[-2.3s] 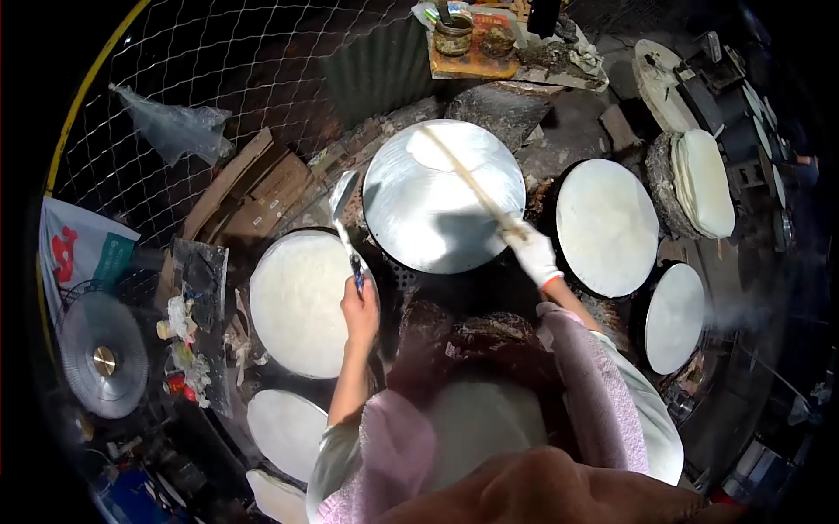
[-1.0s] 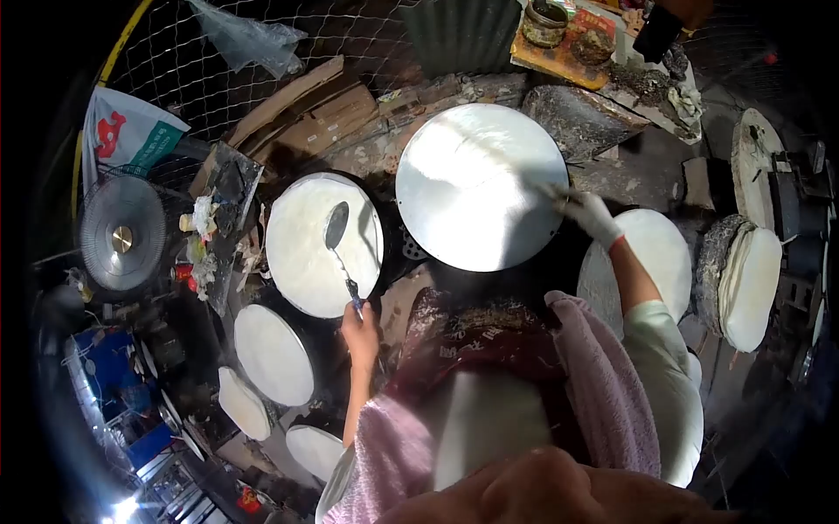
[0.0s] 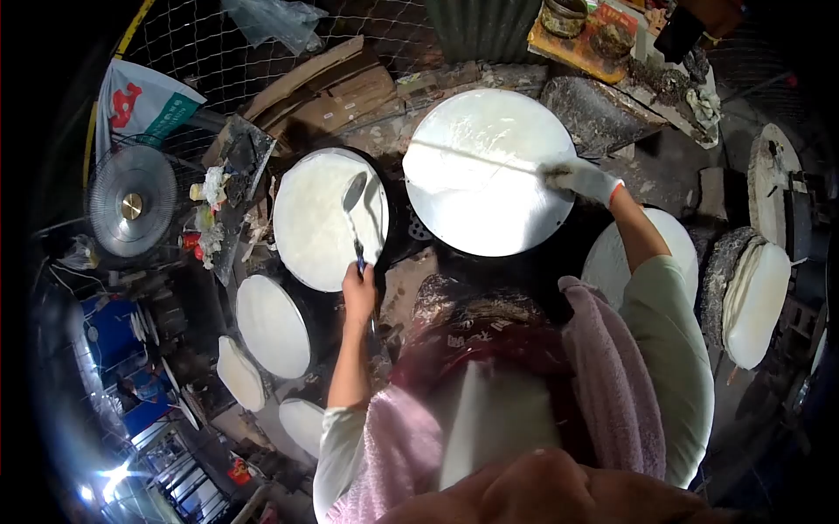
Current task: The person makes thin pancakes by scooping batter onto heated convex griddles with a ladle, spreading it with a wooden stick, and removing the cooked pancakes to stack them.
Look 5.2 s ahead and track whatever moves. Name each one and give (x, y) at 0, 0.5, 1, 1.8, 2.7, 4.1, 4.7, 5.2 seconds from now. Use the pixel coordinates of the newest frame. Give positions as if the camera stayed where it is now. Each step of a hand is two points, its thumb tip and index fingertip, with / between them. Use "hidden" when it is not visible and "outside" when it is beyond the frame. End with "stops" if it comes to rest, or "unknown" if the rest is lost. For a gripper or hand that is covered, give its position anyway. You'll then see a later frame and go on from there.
metal ladle with blue handle: (357, 238) (398, 224) (399, 248) (311, 276) (363, 301) (458, 213) (484, 194) (445, 213)
long flat wooden stick: (493, 161) (491, 186) (467, 217) (423, 216) (504, 231) (572, 222) (519, 234) (552, 252)
left hand: (369, 266)/(366, 271) (397, 255)/(388, 256) (386, 290)/(384, 280) (321, 309)/(324, 307) (378, 329)/(381, 330) (462, 246)/(459, 254) (489, 214)/(487, 221) (417, 227)/(424, 237)
right hand: (554, 187)/(547, 179) (552, 209)/(548, 203) (468, 268)/(464, 270) (436, 263)/(447, 266) (530, 283)/(540, 280) (565, 272)/(564, 263) (512, 291)/(512, 284) (545, 284)/(541, 279)

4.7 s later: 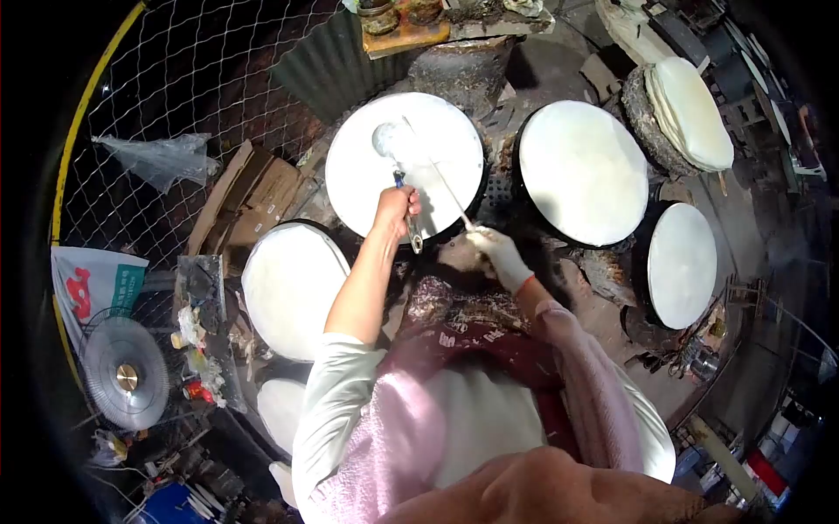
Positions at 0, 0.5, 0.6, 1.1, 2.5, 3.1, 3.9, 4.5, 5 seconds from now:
metal ladle with blue handle: (397, 173) (372, 199) (358, 202) (331, 333) (273, 435) (292, 344) (300, 332) (278, 287) (245, 312)
long flat wooden stick: (447, 187) (479, 177) (464, 164) (466, 193) (242, 293) (729, 40) (663, 105) (412, 181) (318, 275)
thin round pancake: (294, 291) (294, 291) (294, 291) (294, 291) (257, 339) (704, 126) (696, 106) (688, 122) (688, 122)
left hand: (412, 187)/(414, 192) (358, 228)/(365, 228) (359, 243)/(376, 242) (333, 356)/(347, 348) (284, 455)/(290, 447) (289, 368)/(303, 357) (295, 356)/(300, 333) (280, 292)/(296, 294) (267, 330)/(258, 329)
right hand: (475, 236)/(472, 233) (493, 206)/(488, 207) (491, 206)/(490, 202) (499, 221)/(498, 204) (254, 326)/(254, 301) (749, 96)/(747, 79) (685, 129)/(688, 121) (464, 219)/(467, 195) (344, 301)/(346, 282)

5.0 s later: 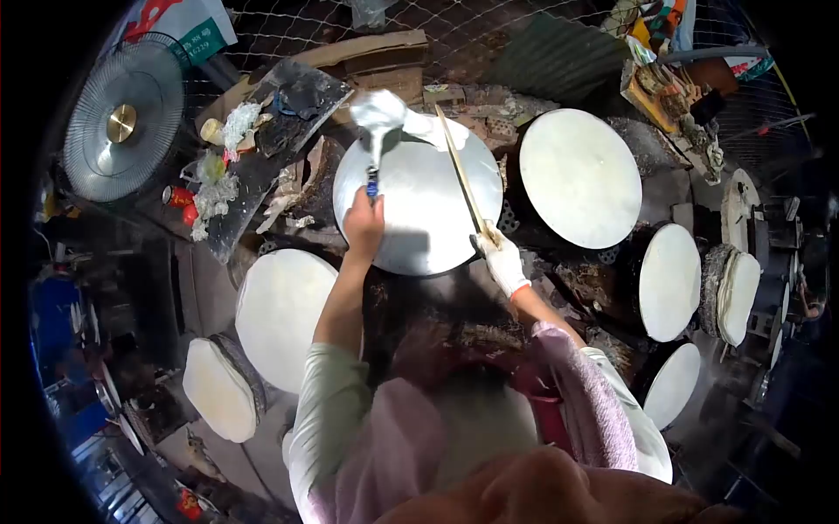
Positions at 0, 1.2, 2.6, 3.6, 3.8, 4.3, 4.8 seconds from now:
metal ladle with blue handle: (375, 160) (318, 309) (349, 257) (328, 353) (329, 371) (367, 358) (396, 362)
long flat wooden stick: (468, 194) (426, 194) (434, 157) (411, 252) (453, 252) (455, 255) (470, 239)
left hand: (382, 198)/(369, 189) (346, 331)/(353, 334) (364, 282)/(358, 291) (356, 383)/(354, 380) (362, 398)/(359, 394) (396, 386)/(394, 383) (434, 386)/(426, 383)
right hand: (478, 237)/(486, 222) (472, 219)/(469, 209) (484, 165)/(473, 154) (423, 285)/(427, 283) (454, 279)/(452, 287) (477, 275)/(484, 275) (513, 264)/(517, 259)

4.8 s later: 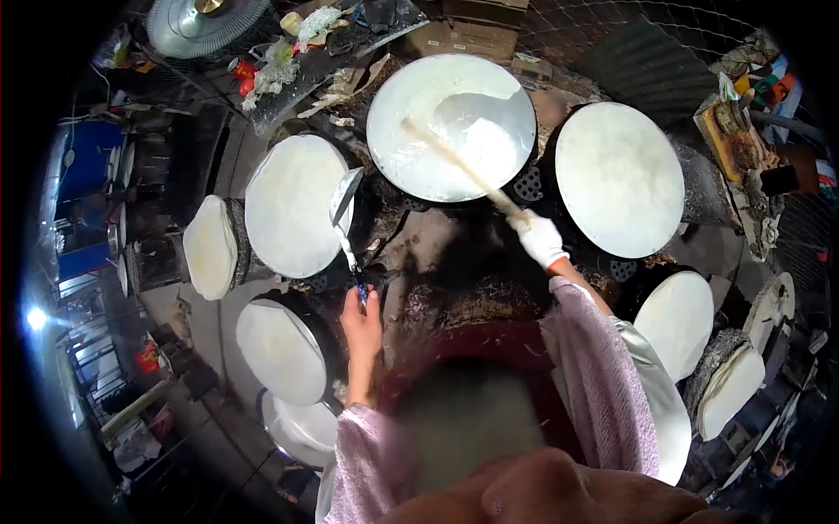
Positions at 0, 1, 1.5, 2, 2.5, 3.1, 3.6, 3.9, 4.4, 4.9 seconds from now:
metal ladle with blue handle: (349, 253) (367, 242) (373, 219) (376, 222) (407, 134) (414, 189) (345, 234) (280, 348) (299, 472) (312, 482)
long flat wooden stick: (478, 181) (465, 90) (530, 160) (496, 160) (504, 179) (437, 184) (469, 188) (380, 251) (265, 318) (224, 399)
thin round pancake: (281, 351) (281, 351) (281, 351) (281, 351) (281, 351) (281, 351) (281, 351) (281, 351) (283, 356) (254, 395)
left hand: (372, 292)/(368, 287) (391, 286)/(387, 283) (387, 264)/(384, 260) (396, 262)/(391, 259) (417, 149)/(418, 159) (430, 187)/(434, 188) (349, 253)/(357, 260) (297, 372)/(305, 379) (309, 478)/(310, 474) (321, 488)/(320, 483)
right hand: (511, 222)/(519, 221) (504, 144)/(514, 120) (536, 204)/(535, 198) (525, 201)/(522, 195) (542, 223)/(543, 209) (462, 245)/(462, 236) (494, 222)/(497, 204) (420, 283)/(417, 268) (279, 339)/(283, 324) (250, 411)/(236, 401)

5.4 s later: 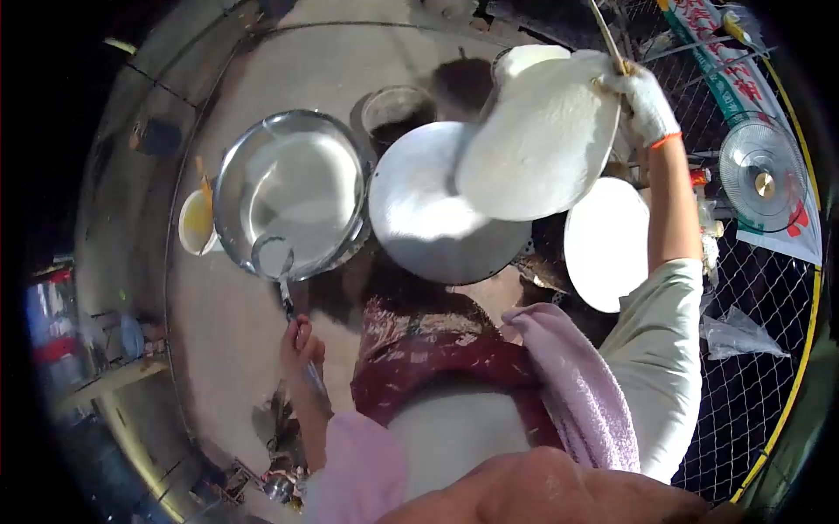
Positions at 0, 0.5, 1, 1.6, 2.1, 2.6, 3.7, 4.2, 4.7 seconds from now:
metal ladle with blue handle: (285, 296) (303, 297) (288, 297) (315, 183) (316, 253) (245, 290) (442, 220) (438, 179) (364, 236)
long flat wooden stick: (613, 52) (525, 58) (508, 96) (433, 245) (370, 305) (345, 337) (515, 278) (506, 257) (469, 245)
thin round pancake: (540, 138) (578, 67) (550, 93) stops
left hand: (288, 322)/(302, 317) (310, 325)/(322, 317) (294, 320)/(306, 318) (313, 200)/(308, 203) (310, 264)/(312, 279) (240, 302)/(249, 316) (435, 226)/(441, 245) (444, 221)/(434, 206) (367, 267)/(361, 259)
right hand: (604, 79)/(601, 69) (560, 73)/(547, 58) (521, 112)/(528, 92) (433, 312)/(448, 297) (390, 360)/(398, 354) (381, 394)/(386, 375) (498, 337)/(513, 323) (500, 287)/(501, 281) (473, 275)/(477, 262)

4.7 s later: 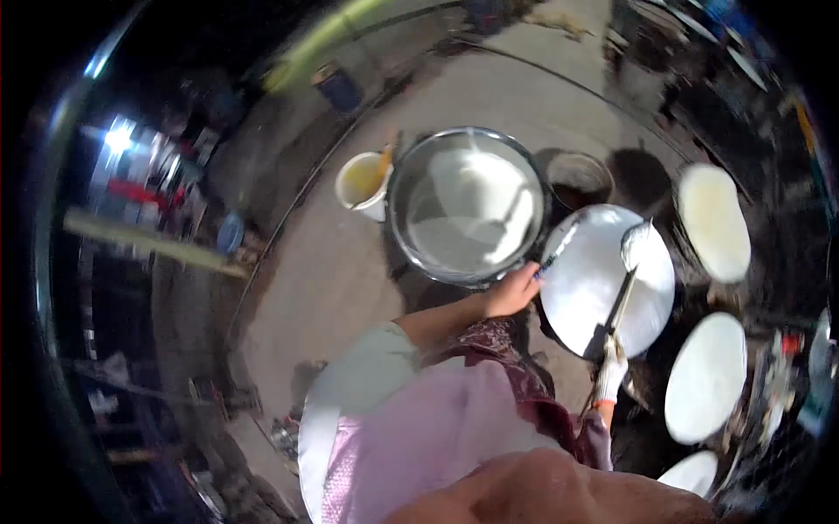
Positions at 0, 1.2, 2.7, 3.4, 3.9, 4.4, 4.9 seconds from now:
metal ladle with blue handle: (551, 258) (527, 275) (528, 275) (502, 299) (410, 262) (462, 302) (496, 322)
long flat wooden stick: (616, 314) (624, 282) (647, 277) (584, 310) (586, 322) (608, 330) (598, 358)
left hand: (541, 284)/(537, 275) (526, 307)/(518, 302) (516, 294)/(508, 286) (496, 315)/(494, 307) (408, 295)/(407, 301) (461, 329)/(461, 334) (493, 353)/(492, 357)
right hand: (609, 339)/(613, 332) (641, 331)/(638, 323) (666, 317)/(665, 307) (568, 335)/(560, 335) (565, 337)/(560, 341) (596, 358)/(593, 363) (600, 381)/(605, 378)

